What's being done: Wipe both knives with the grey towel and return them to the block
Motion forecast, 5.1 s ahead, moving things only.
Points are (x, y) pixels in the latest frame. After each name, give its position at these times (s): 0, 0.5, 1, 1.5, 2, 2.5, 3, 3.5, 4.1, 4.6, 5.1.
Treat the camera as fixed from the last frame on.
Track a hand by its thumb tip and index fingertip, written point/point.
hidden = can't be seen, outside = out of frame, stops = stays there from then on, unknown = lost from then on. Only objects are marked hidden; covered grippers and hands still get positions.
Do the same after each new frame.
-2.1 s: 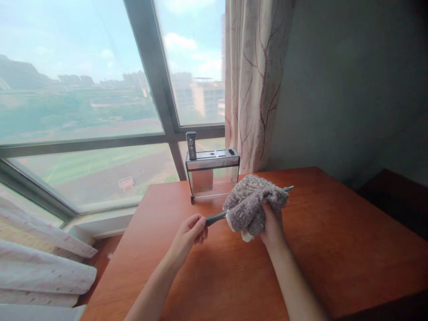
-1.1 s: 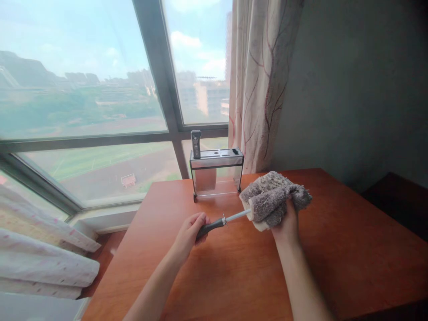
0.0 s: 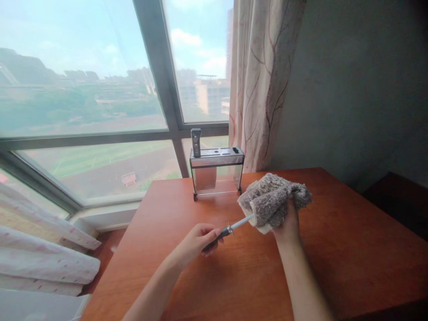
grey fluffy towel: (271, 201) (257, 202) (231, 219) (267, 196) (225, 222) (237, 213) (239, 196) (237, 211) (235, 217) (235, 211) (243, 207)
honing steel with black handle: (241, 222) (238, 215) (237, 203) (209, 208) (216, 204) (249, 194) (250, 181) (250, 189) (249, 189) (249, 193) (253, 193)
left hand: (222, 229)/(221, 245) (222, 229)/(218, 227) (209, 217)/(208, 220) (178, 199)/(177, 204) (197, 169)/(199, 180) (207, 188)/(209, 194) (230, 227)/(234, 240) (235, 237)/(234, 243) (237, 240)/(237, 232) (237, 242)/(236, 252) (235, 240)/(235, 250)
right hand: (288, 194)/(279, 188) (275, 196)/(260, 190) (232, 212)/(235, 206) (263, 205)/(272, 195) (225, 227)/(222, 205) (247, 202)/(247, 196) (254, 184)/(250, 180) (243, 198)/(246, 194) (241, 204)/(237, 201) (241, 203)/(243, 197) (264, 191)/(249, 190)

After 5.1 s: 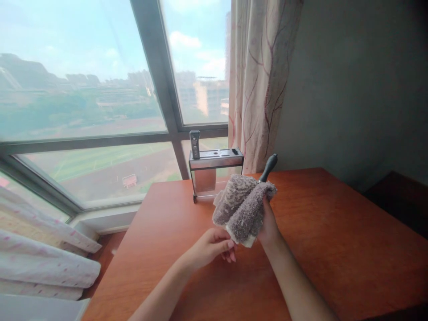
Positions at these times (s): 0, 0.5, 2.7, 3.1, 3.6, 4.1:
grey fluffy towel: (242, 209) (251, 204) hidden (245, 211) (248, 213) hidden
left hand: (234, 243)/(235, 253) (231, 235)/(232, 243) (212, 214)/(214, 226) (213, 217)/(214, 226) (217, 220)/(217, 231) (216, 217)/(215, 232)
right hand: (263, 193)/(248, 192) (274, 190)/(259, 188) unknown

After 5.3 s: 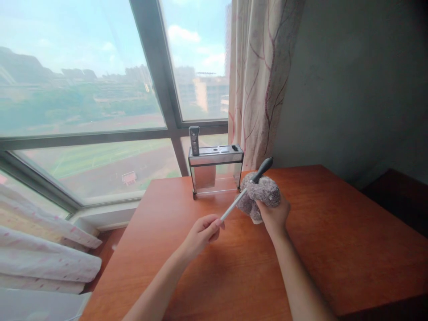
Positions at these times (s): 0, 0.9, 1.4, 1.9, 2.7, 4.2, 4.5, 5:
grey fluffy towel: (259, 195) (251, 209) (268, 193) (262, 194) (263, 195) (249, 194) (258, 189) (246, 193)
honing steel with black handle: (244, 192) (249, 194) (243, 187) (247, 207) (250, 210) (239, 195) (247, 203) (244, 199)
left hand: (221, 221)/(222, 231) (218, 217)/(221, 224) (214, 214)/(218, 219) (223, 226)/(225, 229) (228, 229)/(229, 241) (222, 218)/(219, 223) (225, 222)/(225, 232) (227, 221)/(221, 228)
right hand: (255, 196)/(263, 188) (259, 200)/(260, 195) (288, 189)/(279, 185) (272, 193)/(267, 191) (273, 193)/(268, 192) (265, 198)/(260, 188) (272, 196)/(269, 185) (260, 200)/(256, 193)

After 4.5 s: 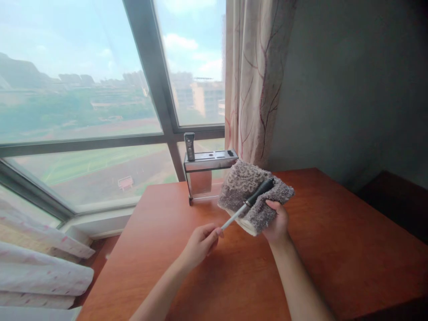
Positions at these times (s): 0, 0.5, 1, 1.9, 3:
grey fluffy towel: (253, 194) (241, 199) (255, 195) (254, 194) hidden
right hand: (267, 201)/(264, 191) (255, 206)/(251, 199) (274, 200)/(271, 190) (266, 196)/(262, 187) unknown

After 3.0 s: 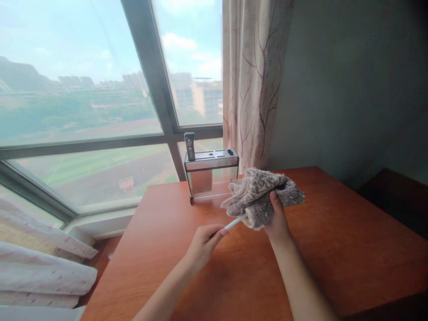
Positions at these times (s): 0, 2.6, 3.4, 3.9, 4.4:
honing steel with black handle: (247, 213) (241, 208) (240, 207) (234, 204) (235, 204)
left hand: (226, 230)/(227, 240) (225, 229)/(224, 239) (223, 228)/(225, 240) (213, 223)/(213, 224) (214, 224)/(216, 228)

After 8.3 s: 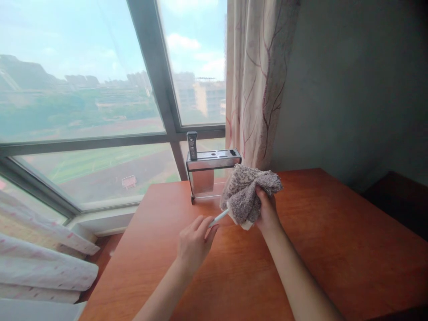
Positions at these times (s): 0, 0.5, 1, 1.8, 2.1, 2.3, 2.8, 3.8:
grey fluffy towel: (247, 193) (253, 198) (243, 202) (245, 200) (245, 201) (246, 201) (249, 194) hidden
honing steel with black handle: (234, 206) (244, 221) (238, 224) (235, 212) (236, 214) (236, 215) (238, 213) (238, 212)
left hand: (215, 227)/(215, 224) (232, 236)/(233, 250) (230, 231)/(234, 246) (226, 228)/(229, 232) (227, 228)/(230, 237) (227, 228)/(230, 238) (227, 229)/(231, 238) (225, 229)/(225, 238)
right hand: (257, 187)/(257, 180) (270, 189)/(254, 187) (250, 193)/(247, 186) (252, 189)/(249, 192) (253, 189)/(250, 189) (253, 188)/(252, 187) (264, 189)/(257, 184) unknown

